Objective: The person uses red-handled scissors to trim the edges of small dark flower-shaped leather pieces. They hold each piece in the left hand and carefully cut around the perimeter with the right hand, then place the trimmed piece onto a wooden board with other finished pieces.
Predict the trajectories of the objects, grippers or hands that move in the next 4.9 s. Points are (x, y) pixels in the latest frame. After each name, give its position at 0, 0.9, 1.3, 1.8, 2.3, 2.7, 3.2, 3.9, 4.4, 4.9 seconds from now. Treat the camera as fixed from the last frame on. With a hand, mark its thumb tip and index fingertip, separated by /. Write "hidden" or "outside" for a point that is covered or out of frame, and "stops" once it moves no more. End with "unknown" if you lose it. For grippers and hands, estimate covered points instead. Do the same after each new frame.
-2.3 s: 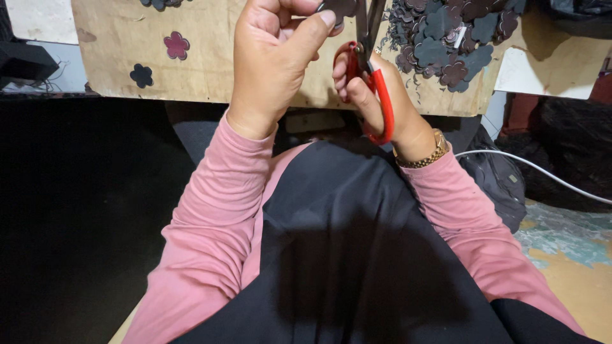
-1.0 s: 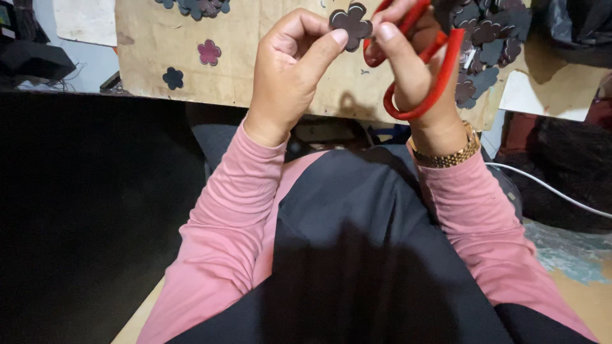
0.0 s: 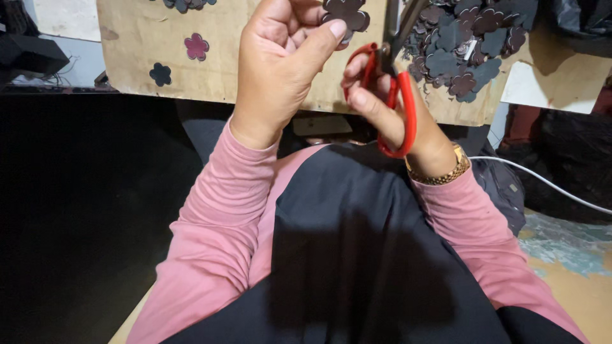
red-handled scissors: (386, 55) (363, 75) (363, 74) (351, 86) (350, 86) (352, 80) (368, 59) (398, 38) (356, 68) (353, 71)
dark brown leather flower: (345, 13) (357, 27) (360, 28) (353, 28) (355, 34) (357, 25) (340, 14) (339, 21) (342, 27) (341, 36)
left hand: (335, 25)/outside (346, 43)/outside (350, 41)/(338, 28) (331, 37)/(316, 22) (331, 43)/(311, 22) (337, 37)/(318, 22) (320, 18)/(322, 10) (333, 29)/(332, 6) (337, 33)/(336, 17) (337, 29)/(337, 23)
right hand: (354, 99)/(352, 73) (342, 124)/(339, 80) (346, 118)/(341, 97) (345, 131)/(331, 108) (347, 129)/(335, 110) (363, 122)/(334, 109) (345, 92)/(347, 91) (354, 70)/(353, 54) (325, 111)/(327, 80) (331, 112)/(327, 83)

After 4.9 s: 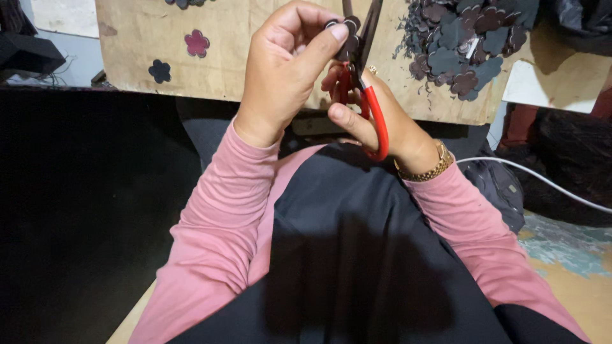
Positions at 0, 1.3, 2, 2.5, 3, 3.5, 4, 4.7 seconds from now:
dark brown leather flower: (343, 36) (349, 45) (352, 42) (351, 39) (349, 37) (337, 38) (332, 35) (324, 31)
left hand: (339, 30)/(339, 24) (346, 38)/(341, 35) (349, 38)/(342, 32) (346, 34)/(340, 29) (344, 34)/(338, 28) (336, 30)/(330, 25) (331, 28)/(327, 19) (325, 26)/(318, 11)
right hand: (333, 112)/(328, 83) (344, 114)/(328, 85) (349, 100)/(335, 93) (352, 103)/(335, 94) (357, 91)/(336, 96) (354, 94)/(338, 101) (352, 93)/(340, 103) (351, 92)/(340, 106)

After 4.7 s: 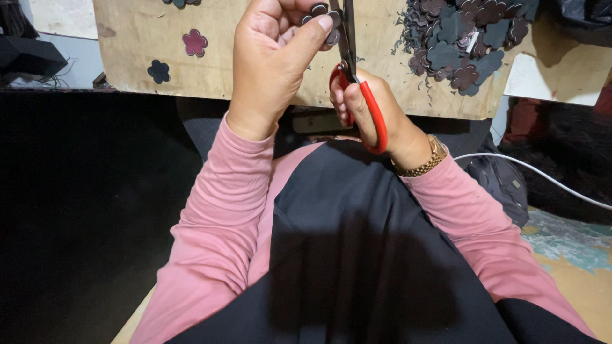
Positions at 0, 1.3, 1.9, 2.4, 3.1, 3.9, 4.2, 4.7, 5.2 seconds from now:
dark brown leather flower: (322, 27) (325, 28) (319, 26) (316, 21) (314, 14) (323, 17) (323, 21) (323, 21) (311, 11)
left hand: (323, 21)/(316, 6) (329, 26)/(315, 1) (325, 24)/outside (319, 22)/outside (312, 13)/outside (323, 22)/outside (322, 29)/outside (324, 33)/(306, 2) (313, 15)/(313, 14)
right hand: (350, 88)/(339, 103) (353, 94)/(337, 100) (350, 95)/(339, 106) (350, 93)/(340, 108) (346, 93)/(336, 108) (349, 105)/(335, 103) (351, 101)/(337, 103) (352, 101)/(336, 103) (337, 109)/(328, 98)

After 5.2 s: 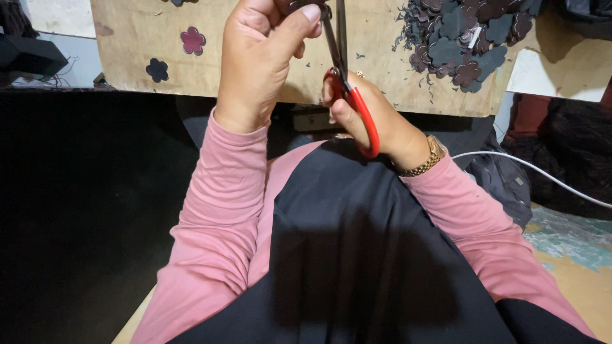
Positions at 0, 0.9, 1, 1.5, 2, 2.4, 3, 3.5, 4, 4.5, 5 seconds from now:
red-handled scissors: (341, 76) (353, 67) (353, 68) (353, 69) (350, 73) (349, 73) (383, 44) (353, 71) (357, 71) (357, 67) (354, 66)
dark brown leather flower: (310, 8) (338, 20) (338, 20) (337, 20) (330, 24) (327, 23) outside (329, 13) (343, 18) stops
left hand: (312, 12)/(312, 11) (337, 27)/outside (335, 31)/outside (337, 28)/outside (331, 33)/(327, 27) (331, 34)/(329, 32) (302, 2)/outside (325, 25)/(323, 5) (339, 31)/(330, 6) (340, 24)/(333, 17) (338, 23)/(330, 13)
right hand: (337, 107)/(328, 96) (350, 96)/(326, 73) (351, 95)/(326, 76) (355, 97)/(330, 84) (354, 102)/(337, 98) (351, 100)/(336, 90) (390, 67)/(355, 74) (349, 110)/(334, 76) (349, 107)/(336, 75) (353, 100)/(335, 76) (350, 95)/(334, 80)

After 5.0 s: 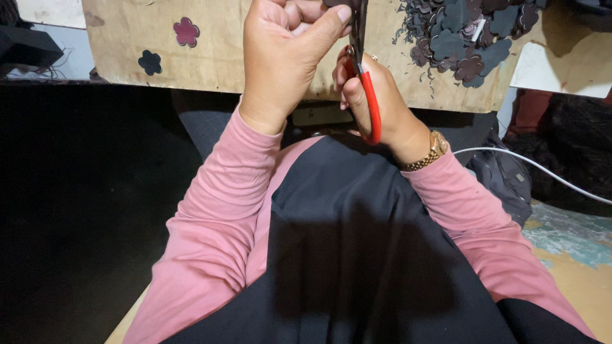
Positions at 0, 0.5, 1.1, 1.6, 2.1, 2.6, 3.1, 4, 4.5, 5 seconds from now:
red-handled scissors: (356, 57) (368, 47) (405, 29) (412, 23) (408, 25) (405, 27) (402, 31) (360, 68) stops
dark brown leather flower: (341, 5) outside outside outside (322, 0) (321, 4) (323, 7) (339, 17) (338, 18) (334, 23)
left hand: (339, 12)/(332, 2) outside outside/(292, 2) outside outside/(303, 20) outside/(302, 7) (321, 12)/outside (338, 28)/outside (338, 28)/outside (333, 33)/(312, 2)
right hand: (351, 88)/(335, 72) (375, 76)/(344, 75) (434, 29)/(371, 58) (441, 23)/(379, 56) (430, 30)/(373, 56) (422, 34)/(371, 58) (409, 41)/(367, 58) (348, 108)/(345, 79) (355, 101)/(348, 86) (360, 104)/(352, 95)

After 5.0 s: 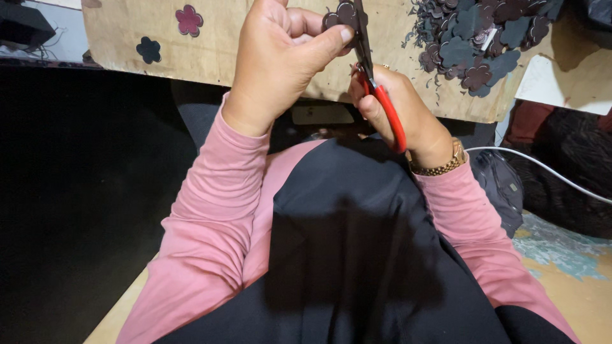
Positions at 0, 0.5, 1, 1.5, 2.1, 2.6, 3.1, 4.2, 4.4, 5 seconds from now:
dark brown leather flower: (343, 21) (330, 15) (341, 25) (361, 42) (360, 40) (362, 43) (366, 38) (363, 31) stops
left hand: (342, 31)/outside (335, 20)/(334, 7) (342, 21)/(334, 9) (354, 37)/(343, 24) (352, 36)/(342, 21) (352, 37)/(342, 30) (359, 27)/(345, 30) (356, 21)/(348, 21) stops
right hand: (366, 105)/(357, 95) (385, 107)/(357, 97) (374, 103)/(348, 95) (371, 98)/(346, 93) (372, 106)/(344, 94) (364, 107)/(346, 90) (360, 102)/(345, 79) (367, 94)/(340, 67) (365, 90)/(343, 73) (363, 87)/(347, 90)

